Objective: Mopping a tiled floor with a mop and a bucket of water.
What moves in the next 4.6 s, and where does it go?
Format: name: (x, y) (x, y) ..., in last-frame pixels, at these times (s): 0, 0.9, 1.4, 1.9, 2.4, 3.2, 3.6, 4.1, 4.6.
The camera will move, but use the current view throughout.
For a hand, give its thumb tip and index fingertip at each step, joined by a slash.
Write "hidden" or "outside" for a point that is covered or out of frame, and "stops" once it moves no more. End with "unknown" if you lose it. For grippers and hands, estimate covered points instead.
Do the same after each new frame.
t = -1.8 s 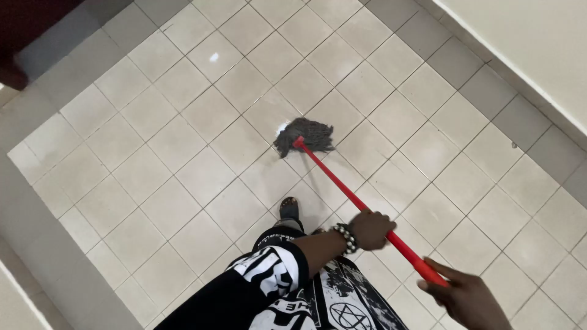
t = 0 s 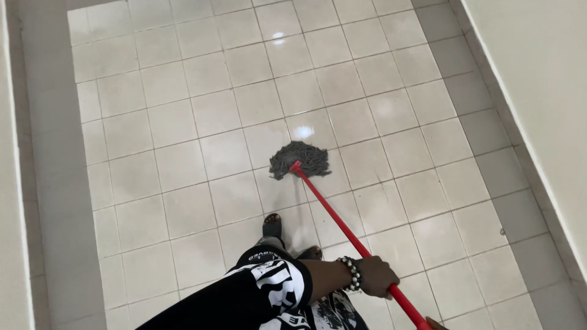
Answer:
red-handled mop with gray strings: (334, 216) (256, 143) (333, 261) (351, 320) (293, 215) outside outside outside (344, 276)
left hand: (390, 299)/(386, 290) (288, 208)/(289, 184) outside/(375, 321) outside (313, 277)/(314, 249) outside outside outside outside

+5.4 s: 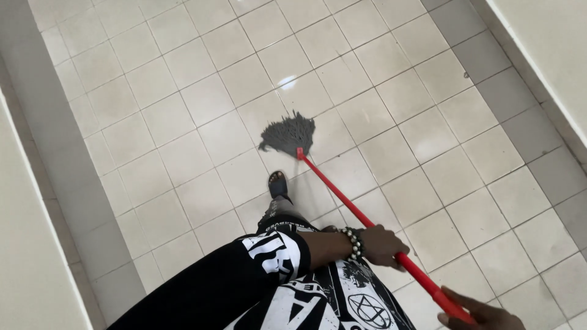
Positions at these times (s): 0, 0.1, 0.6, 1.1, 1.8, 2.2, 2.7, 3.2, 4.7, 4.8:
red-handled mop with gray strings: (348, 204) (347, 210) (294, 159) (260, 126) (395, 246) (408, 267) (318, 231) (320, 241) (338, 304) (328, 293)
left hand: (405, 269)/(396, 258) (402, 281)/(392, 269) (336, 207)/(335, 204) (292, 180)/(289, 152) (428, 325)/(437, 279) (425, 307)/(422, 300) (347, 264)/(348, 261) (347, 265)/(347, 259) (352, 321)/(353, 314) (340, 309)/(340, 304)
right hand: (448, 310)/(448, 288) (464, 315)/(460, 297) (358, 238)/(361, 224) (297, 191)/(301, 175) outside outside outside/(393, 318) outside outside outside

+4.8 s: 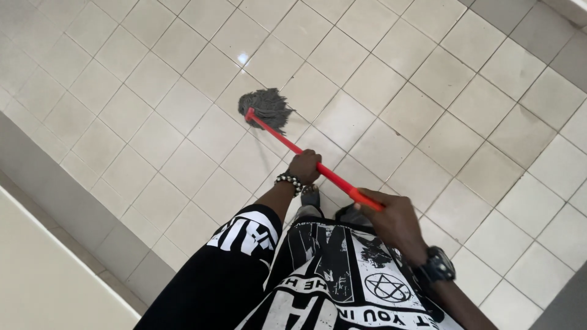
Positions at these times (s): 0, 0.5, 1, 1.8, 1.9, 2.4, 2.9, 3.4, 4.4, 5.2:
red-handled mop with gray strings: (290, 146) (315, 160) (449, 236) (409, 194) (396, 180) (382, 170) (495, 288) outside (381, 235) (388, 263)
left hand: (319, 172)/(318, 168) (340, 183)/(340, 173) (487, 283)/(466, 263) (419, 227)/(418, 220) (400, 208)/(399, 197) (378, 206)/(382, 182) (472, 310)/(484, 284) outside (392, 259)/(392, 253) (371, 259)/(375, 252)
right hand: (357, 207)/(362, 194) (397, 236)/(394, 216) outside (503, 307)/(502, 296) (466, 269)/(468, 261) (428, 274)/(428, 257) outside outside outside outside

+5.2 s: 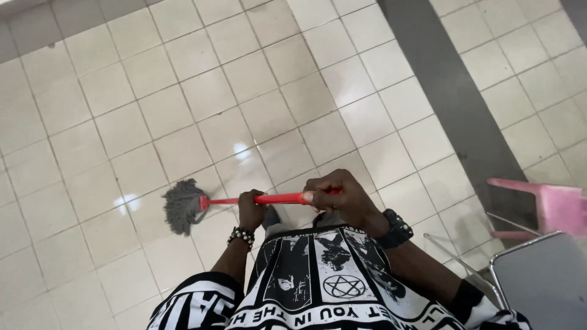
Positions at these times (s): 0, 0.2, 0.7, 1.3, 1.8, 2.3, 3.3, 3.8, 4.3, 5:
red-handled mop with gray strings: (232, 202) (288, 182) (421, 136) (462, 142) (411, 129) (436, 89) (530, 95) (510, 135) (478, 83) outside
left hand: (267, 201)/(263, 195) (309, 184)/(306, 181) (414, 163)/(410, 157) (462, 193)/(470, 185) (415, 188)/(413, 183) (433, 134)/(433, 128) (513, 127)/(503, 129) (559, 151)/(552, 151) (506, 104)/(498, 105) (516, 48)/(512, 41)
right hand: (304, 195)/(318, 211) (384, 171)/(403, 195) (469, 192)/(498, 210) (544, 209)/(523, 218) (477, 214)/(461, 220) (475, 138)/(480, 155) outside outside unknown

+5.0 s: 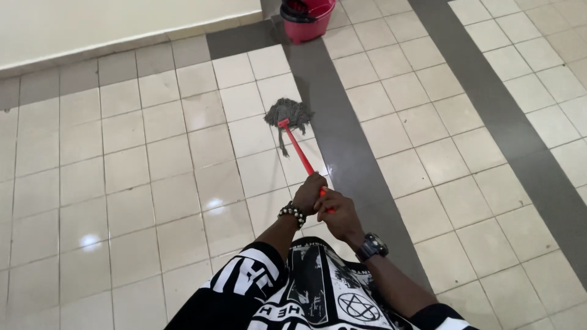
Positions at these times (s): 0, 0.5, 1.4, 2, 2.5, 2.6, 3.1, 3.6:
red-handled mop with gray strings: (300, 154) (330, 225) (290, 314) (215, 296) (268, 268) (279, 257) (366, 237) (389, 185)
left hand: (329, 197)/(325, 189) (378, 263)/(374, 252) (320, 303)/(313, 294) (179, 316)/(184, 320) (270, 273)/(268, 266) (290, 258)/(286, 249) (387, 230)/(381, 220) (367, 198)/(363, 193)
right hand: (323, 215)/(322, 218) (398, 297)/(389, 291) outside (279, 317)/(280, 315) (266, 291)/(273, 267) (287, 292)/(287, 257) (452, 232)/(444, 251) (505, 145)/(510, 169)

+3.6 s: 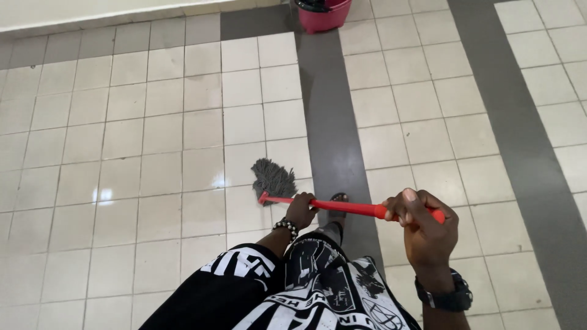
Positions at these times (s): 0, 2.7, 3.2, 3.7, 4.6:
red-handled mop with gray strings: (321, 204) outside outside outside outside
left hand: (318, 210)/(315, 204) outside outside outside outside

